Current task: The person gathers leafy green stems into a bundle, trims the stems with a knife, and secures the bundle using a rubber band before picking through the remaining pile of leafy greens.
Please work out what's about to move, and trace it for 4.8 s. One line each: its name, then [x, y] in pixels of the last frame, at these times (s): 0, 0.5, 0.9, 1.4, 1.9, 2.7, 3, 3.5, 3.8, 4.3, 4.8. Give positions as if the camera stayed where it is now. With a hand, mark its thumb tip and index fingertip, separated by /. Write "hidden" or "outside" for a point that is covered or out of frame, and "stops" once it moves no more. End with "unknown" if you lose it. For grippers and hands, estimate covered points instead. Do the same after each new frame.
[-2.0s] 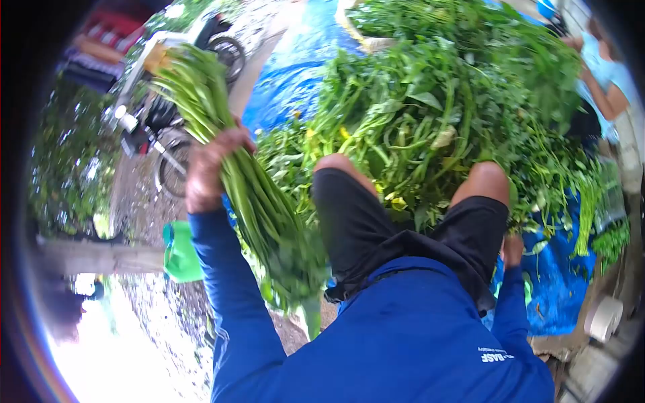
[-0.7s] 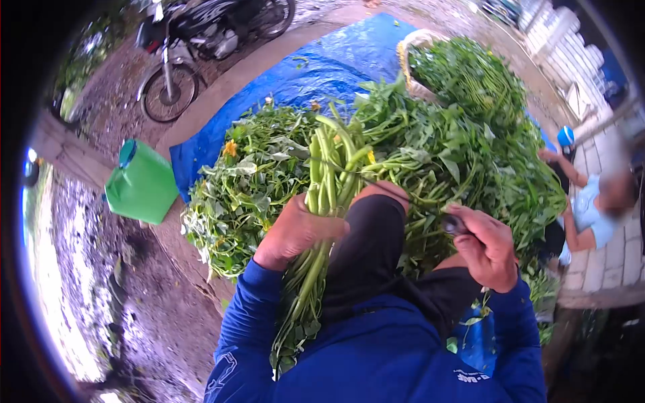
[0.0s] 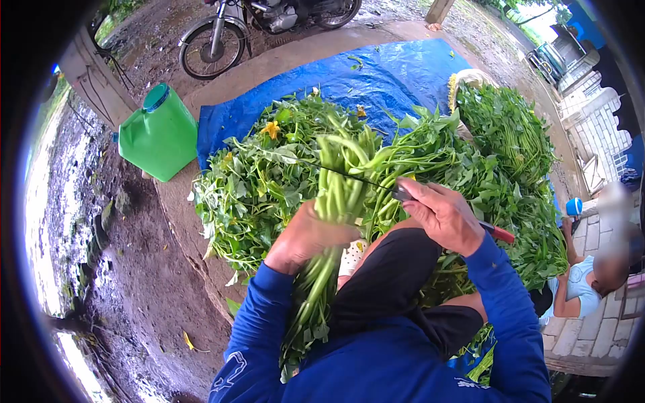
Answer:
bundle of leafy green stems: [324, 247] [301, 240] [448, 319] [454, 324] [461, 331] [465, 340] [463, 329] [462, 325] [460, 326] [458, 330] [453, 334]
curved knife with red handle: [395, 190] [506, 231] [433, 348] [406, 350] [406, 350] [406, 350] [406, 350] [406, 350] [406, 350] [406, 350] hidden
left hand: [357, 234]/[355, 210] [315, 221]/[315, 202] [458, 323]/[458, 302] [467, 323]/[465, 309] [468, 333]/[465, 321] [466, 346]/[466, 341] [465, 341]/[471, 323] [483, 286]/[473, 305] [484, 299]/[478, 311] [473, 307]/[464, 312] [482, 294]/[463, 308]
right hand: [409, 207]/[402, 180] [510, 251]/[516, 240] [427, 355]/[430, 354] [415, 391]/[415, 389] [416, 386]/[412, 384] [464, 384]/[465, 380] [480, 324]/[480, 312] [483, 319]/[485, 304] [475, 321]/[477, 308] [465, 344]/[467, 326] [491, 357]/[496, 331]

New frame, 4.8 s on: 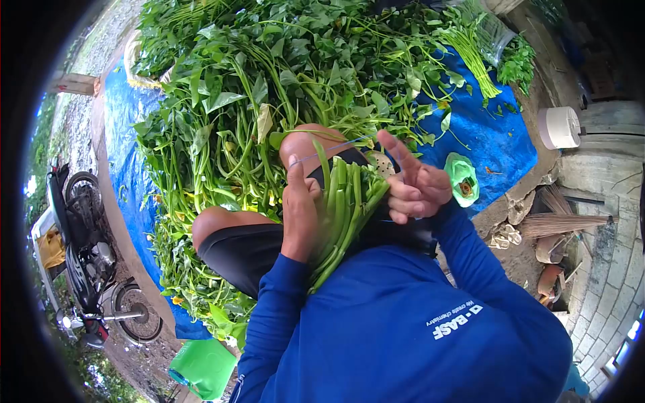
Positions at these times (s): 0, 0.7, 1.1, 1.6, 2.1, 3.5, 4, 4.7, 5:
bundle of leafy green stems: [338, 230] [312, 246] [318, 254] [307, 230] [335, 277] [329, 231] [328, 232] [251, 274] [119, 346]
blue rubber band: [338, 154] [256, 194] [289, 209] [332, 227] [326, 196] [336, 219] [340, 220] [248, 251] hidden
left hand: [292, 160]/[302, 203] [220, 202]/[261, 226] [317, 211]/[319, 195] [289, 219]/[285, 206] [287, 209]/[326, 230] [343, 252]/[322, 217] [341, 252]/[320, 219] [230, 270]/[289, 227] [110, 363]/[62, 212]
right hand: [420, 172]/[377, 135] [320, 225]/[282, 178] [292, 226]/[251, 205] [379, 224]/[369, 210] [375, 151]/[362, 213] [357, 206]/[349, 189] [363, 178]/[355, 170] [212, 251]/[191, 232] unknown

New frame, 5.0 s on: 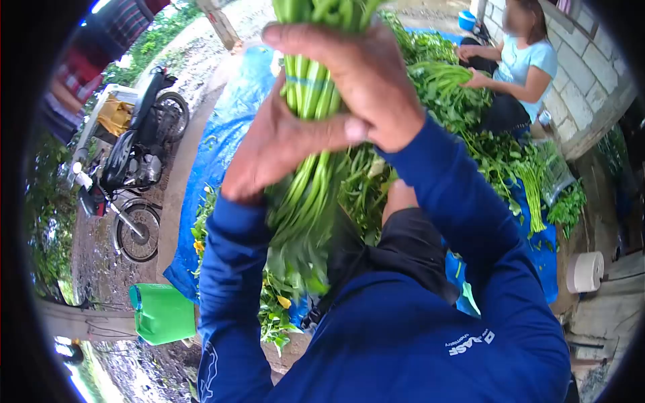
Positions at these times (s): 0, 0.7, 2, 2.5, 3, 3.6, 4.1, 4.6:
bundle of leafy green stems: [307, 151] [273, 199] [345, 216] [342, 217] [321, 194] [303, 167] [238, 199] [364, 250]
blue rubber band: [307, 82] [288, 165] [341, 188] [333, 175] [325, 161] [290, 103] [246, 147] [381, 213]
left hand: [361, 132]/[334, 83] [273, 195]/[310, 186] [356, 191]/[356, 180] [342, 195]/[348, 183] [325, 149]/[334, 136] [299, 106]/[293, 87] [259, 187]/[265, 163] [387, 242]/[388, 235]
right hand: [296, 43]/[285, 27] [352, 155]/[343, 149] [366, 163]/[361, 158] [362, 164]/[362, 163] [305, 210]/[328, 154] [283, 197]/[298, 147] [320, 175]/[315, 157] [397, 225]/[397, 218]

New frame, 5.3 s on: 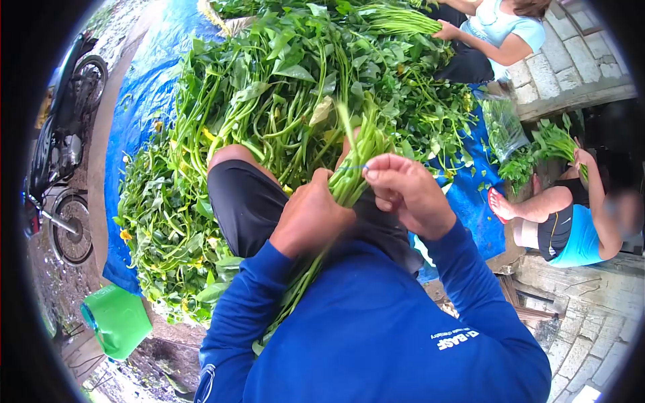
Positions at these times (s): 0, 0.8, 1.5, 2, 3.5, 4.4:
bundle of leafy green stems: [322, 227] [326, 226] [330, 226] [334, 224] [341, 229] [336, 223]
blue rubber band: [357, 167] [342, 206] [355, 205] [354, 192] [360, 207] hidden
left hand: [348, 211]/[328, 183] [347, 212]/[325, 177] [355, 226]/[349, 193] [351, 219]/[339, 190] [358, 225]/[343, 199] [356, 226]/[339, 199]
right hand: [374, 175]/[368, 170] [367, 243]/[343, 224] [369, 256]/[355, 243] [373, 188]/[369, 181] [390, 181]/[394, 176] [360, 207]/[365, 209]

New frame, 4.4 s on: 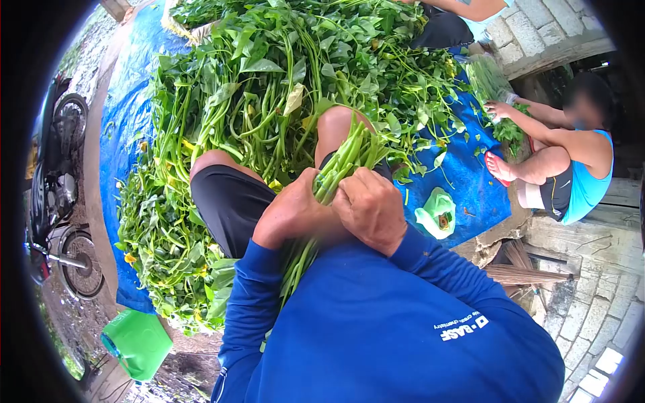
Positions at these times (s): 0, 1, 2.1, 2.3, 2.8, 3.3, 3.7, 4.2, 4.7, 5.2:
bundle of leafy green stems: [321, 212] [288, 238] [278, 248] [112, 274] hidden [341, 234] [329, 215] [360, 212] [459, 141] [603, 167]
blue rubber band: hidden [294, 195] [279, 195] [108, 176] hidden [344, 216] [331, 199] [372, 171] [471, 107] hidden
left hand: [341, 211]/[321, 186] [305, 219]/[326, 186] [312, 224]/[303, 170] [134, 207]/[143, 127] unknown
right hand: [341, 191]/[347, 193] [327, 140]/[297, 123] [246, 126]/[243, 108] [301, 81]/[292, 40] outside [388, 150]/[373, 145] [408, 135]/[409, 140] [405, 163]/[399, 160] [359, 217]/[387, 57] [525, 179]/[556, 62]

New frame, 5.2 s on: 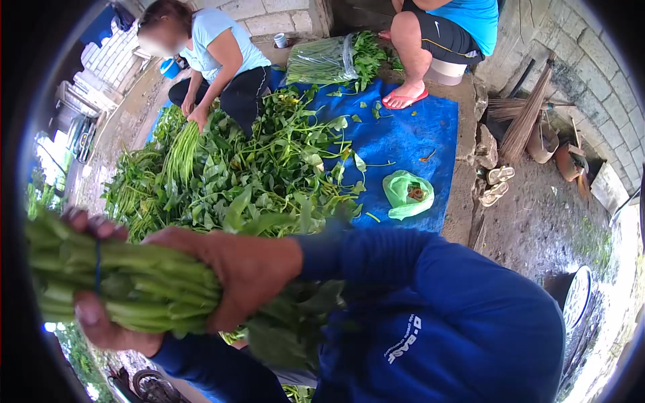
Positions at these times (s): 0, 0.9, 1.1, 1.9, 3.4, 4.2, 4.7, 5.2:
bundle of leafy green stems: [181, 287] [341, 142] [125, 165] stops
single leafy green stem: hidden hidden hidden [239, 297] [225, 302] [218, 317] [211, 347] [212, 343]
leafy stem with a yellow leaf: hidden hidden hidden hidden hidden [218, 284] [233, 271] [208, 265]
left hand: [83, 296]/[67, 214] [195, 363]/[192, 356] [186, 344]/[186, 337] [207, 342]/[202, 339] [214, 290]/[216, 288] [232, 328]/[249, 323] [210, 348]/[218, 340] [218, 347]/[225, 340]
right hand: [216, 335]/[147, 257] [332, 121]/[327, 103] [258, 197]/[256, 193] [247, 296]/[254, 288] [258, 317]/[260, 313] [233, 322]/[238, 325] [232, 267]/[235, 267] [216, 276]/[217, 269]

